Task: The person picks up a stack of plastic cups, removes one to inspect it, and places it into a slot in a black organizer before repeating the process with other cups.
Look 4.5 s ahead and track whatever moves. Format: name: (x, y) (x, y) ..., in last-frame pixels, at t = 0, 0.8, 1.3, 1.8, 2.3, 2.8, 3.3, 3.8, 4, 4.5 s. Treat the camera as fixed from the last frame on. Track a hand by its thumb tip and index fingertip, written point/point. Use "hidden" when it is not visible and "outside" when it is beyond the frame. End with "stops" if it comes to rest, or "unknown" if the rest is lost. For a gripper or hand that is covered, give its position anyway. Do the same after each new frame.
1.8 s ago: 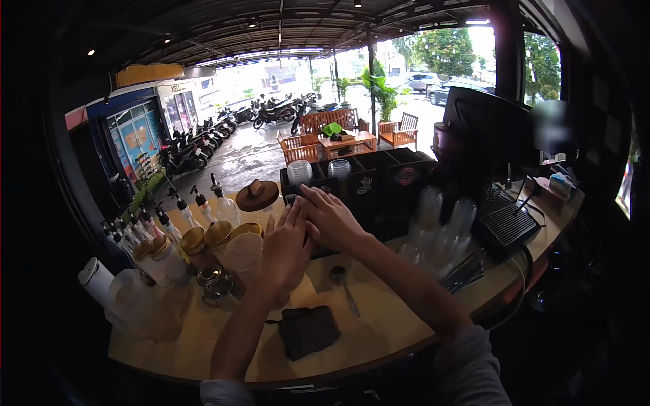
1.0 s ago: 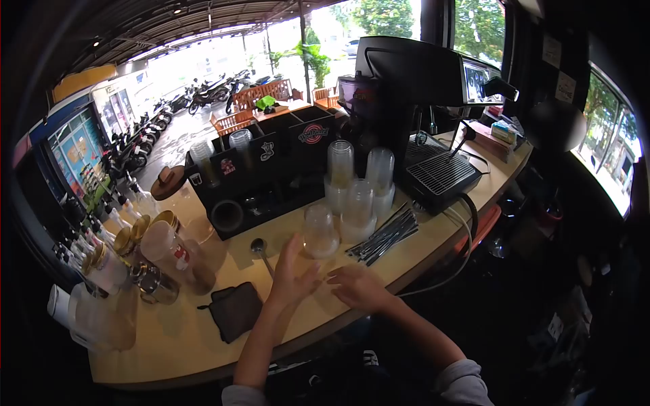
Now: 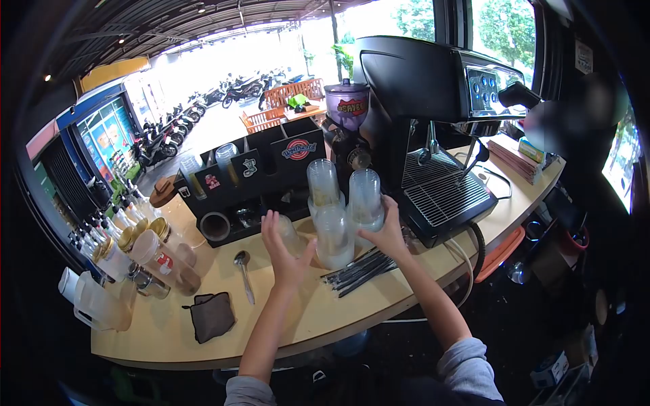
tall stack of clear plastic cups: (365, 203) (387, 199) (341, 227) (208, 255) (214, 254) (222, 252) (221, 251) (219, 249) (221, 259) (223, 268)
short stack of clear plastic cups: hidden hidden hidden hidden hidden hidden hidden hidden (204, 230) (194, 220)
left hand: (313, 238)/(276, 211) (347, 254)/(330, 224) (356, 304)/(314, 230) (231, 294)/(201, 261) (227, 286)/(204, 258) (234, 280)/(213, 248) (232, 281)/(213, 249) (232, 281)/(210, 248) (234, 282)/(213, 250) (226, 279)/(201, 243)
right hand: (359, 226)/(385, 192) (375, 228)/(402, 189) (342, 285)/(349, 213) (207, 293)/(206, 245) (213, 283)/(213, 243) (220, 282)/(222, 240) (220, 283)/(224, 239) (216, 277)/(222, 236) (209, 267)/(214, 226) (200, 258)/(207, 210)

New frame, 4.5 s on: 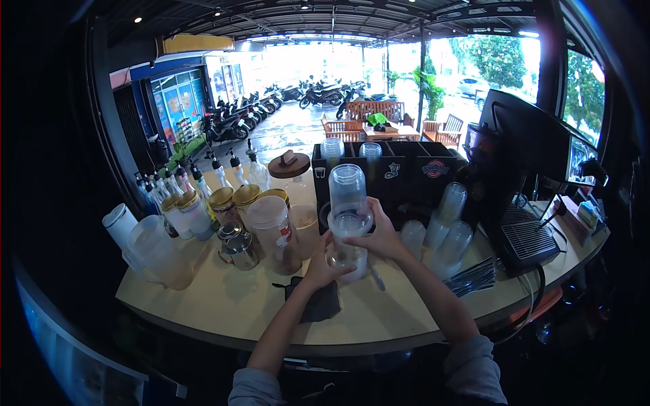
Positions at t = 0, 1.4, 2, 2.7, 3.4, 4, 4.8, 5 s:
tall stack of clear plastic cups: (348, 256) (357, 268) stops
short stack of clear plastic cups: (349, 202) (342, 244) (353, 242) (349, 238) (354, 237) (365, 233) (357, 239) (357, 238)
left hand: (354, 266)/(332, 226) (338, 271)/(322, 232) (346, 270)/(329, 228) (336, 261)/(320, 225) (345, 258)/(330, 225) (345, 266)/(332, 226) stops
right hand: (345, 239)/(363, 196) (378, 244)/(363, 234) (388, 249)/(379, 244) (395, 230)/(390, 224) (388, 235)/(386, 205) (399, 232)/(401, 201) (397, 234)/(393, 206) (395, 235)/(392, 208)

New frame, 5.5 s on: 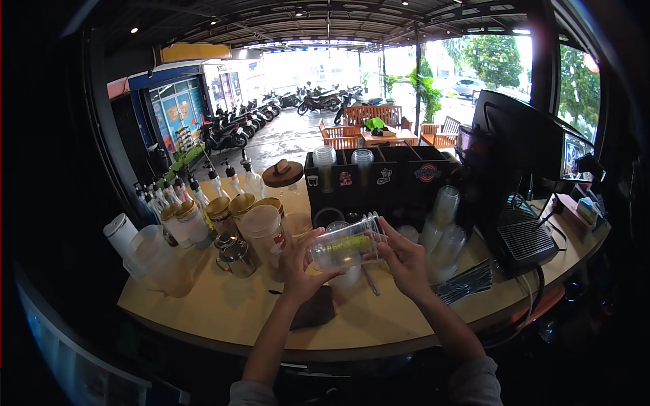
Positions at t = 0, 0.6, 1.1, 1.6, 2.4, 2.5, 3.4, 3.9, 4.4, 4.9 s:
short stack of clear plastic cups: (347, 244) (350, 243) (356, 234) (356, 228) (366, 169) (367, 160) (362, 143) (360, 151) (359, 155) (358, 158)
left hand: (343, 270)/(320, 228) (350, 264)/(321, 221) (337, 239)/(324, 214) (341, 231)/(332, 215) (374, 186)/(354, 149) (375, 174)/(357, 137) (353, 190)/(344, 161) stops
right hand: (380, 243)/(380, 214) (380, 243)/(381, 214) (392, 242)/(397, 210) (387, 248)/(396, 220) (367, 182)/(380, 141) (361, 172)/(372, 131) (354, 142)/(352, 116) (352, 154)/(355, 136) (353, 159)/(358, 143) (356, 163)/(359, 148)

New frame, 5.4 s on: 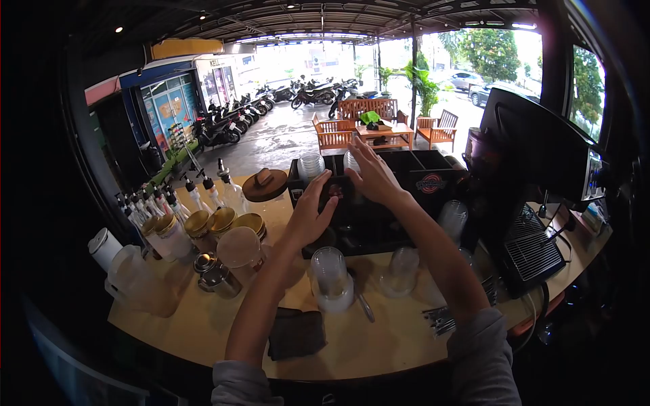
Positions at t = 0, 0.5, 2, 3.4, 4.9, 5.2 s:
tall stack of clear plastic cups: (331, 279) (331, 279) (332, 275) (333, 297) (322, 355) (322, 355)
short stack of clear plastic cups: hidden hidden hidden (328, 246) (318, 269) (313, 270)
left hand: (336, 196)/(330, 170) (318, 302)/(298, 265) (337, 314)/(316, 267) (341, 307)/(322, 274) (278, 271)/(294, 255) (291, 287)/(287, 252)
right hand: (350, 167)/(352, 142) (338, 295)/(351, 253) (326, 305)/(339, 266) (320, 290)/(339, 243) (365, 275)/(356, 233) (351, 279)/(346, 258)

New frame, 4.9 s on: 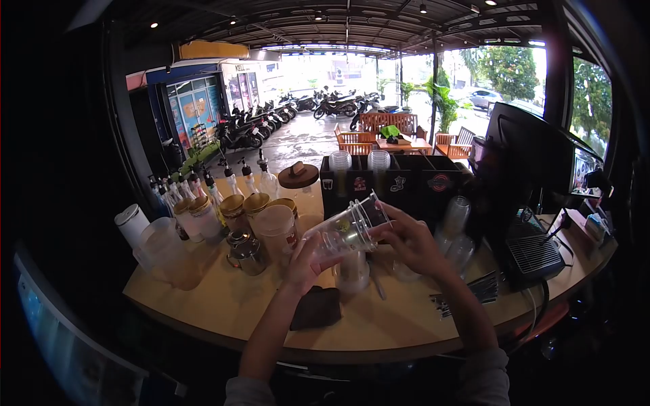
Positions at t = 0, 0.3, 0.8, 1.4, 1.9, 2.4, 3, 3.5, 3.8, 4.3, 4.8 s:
short stack of clear plastic cups: (347, 229) (344, 229) (338, 232) (344, 234) (356, 236) (365, 234) (363, 240) (360, 244) (359, 245) (358, 247) (361, 239)
left hand: (314, 231)/(326, 224) (324, 243)/(321, 220) (314, 247)/(311, 223) (323, 250)/(317, 223) (337, 254)/(325, 222) (345, 251)/(333, 216) (346, 264)/(336, 222) (353, 270)/(342, 228) (353, 269)/(343, 231) unknown
right hand: (384, 232)/(379, 198) (374, 234)/(371, 217) (386, 224)/(377, 198) (384, 228)/(381, 207) (394, 233)/(393, 213) (401, 235)/(399, 217) (395, 236)/(393, 218) (388, 242)/(385, 224) (393, 239)/(385, 221) (391, 244)/(385, 224) (395, 242)/(399, 209)

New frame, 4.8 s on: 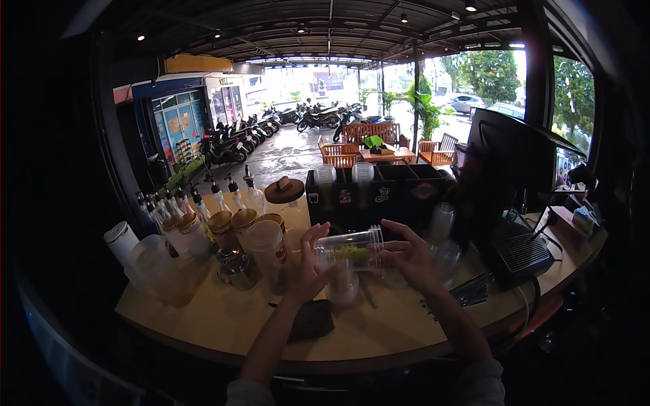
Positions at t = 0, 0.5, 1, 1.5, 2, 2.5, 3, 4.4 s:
short stack of clear plastic cups: (348, 251) (353, 248) (351, 244) (355, 243) (352, 242) (360, 230) (369, 228) (363, 154)
left hand: (342, 263)/(324, 224) (339, 252)/(327, 228) (334, 245)/(325, 230) (335, 243)/(332, 230) (344, 244)/(335, 229) (368, 246)/(349, 206) (374, 259)/(356, 215) (364, 245)/(361, 237)
right hand: (381, 251)/(384, 219) (384, 255)/(386, 225) (383, 255)/(390, 223) (384, 259)/(393, 224) (378, 260)/(387, 227) (373, 248)/(388, 203) (363, 240)/(380, 192) (357, 153)/(361, 126)

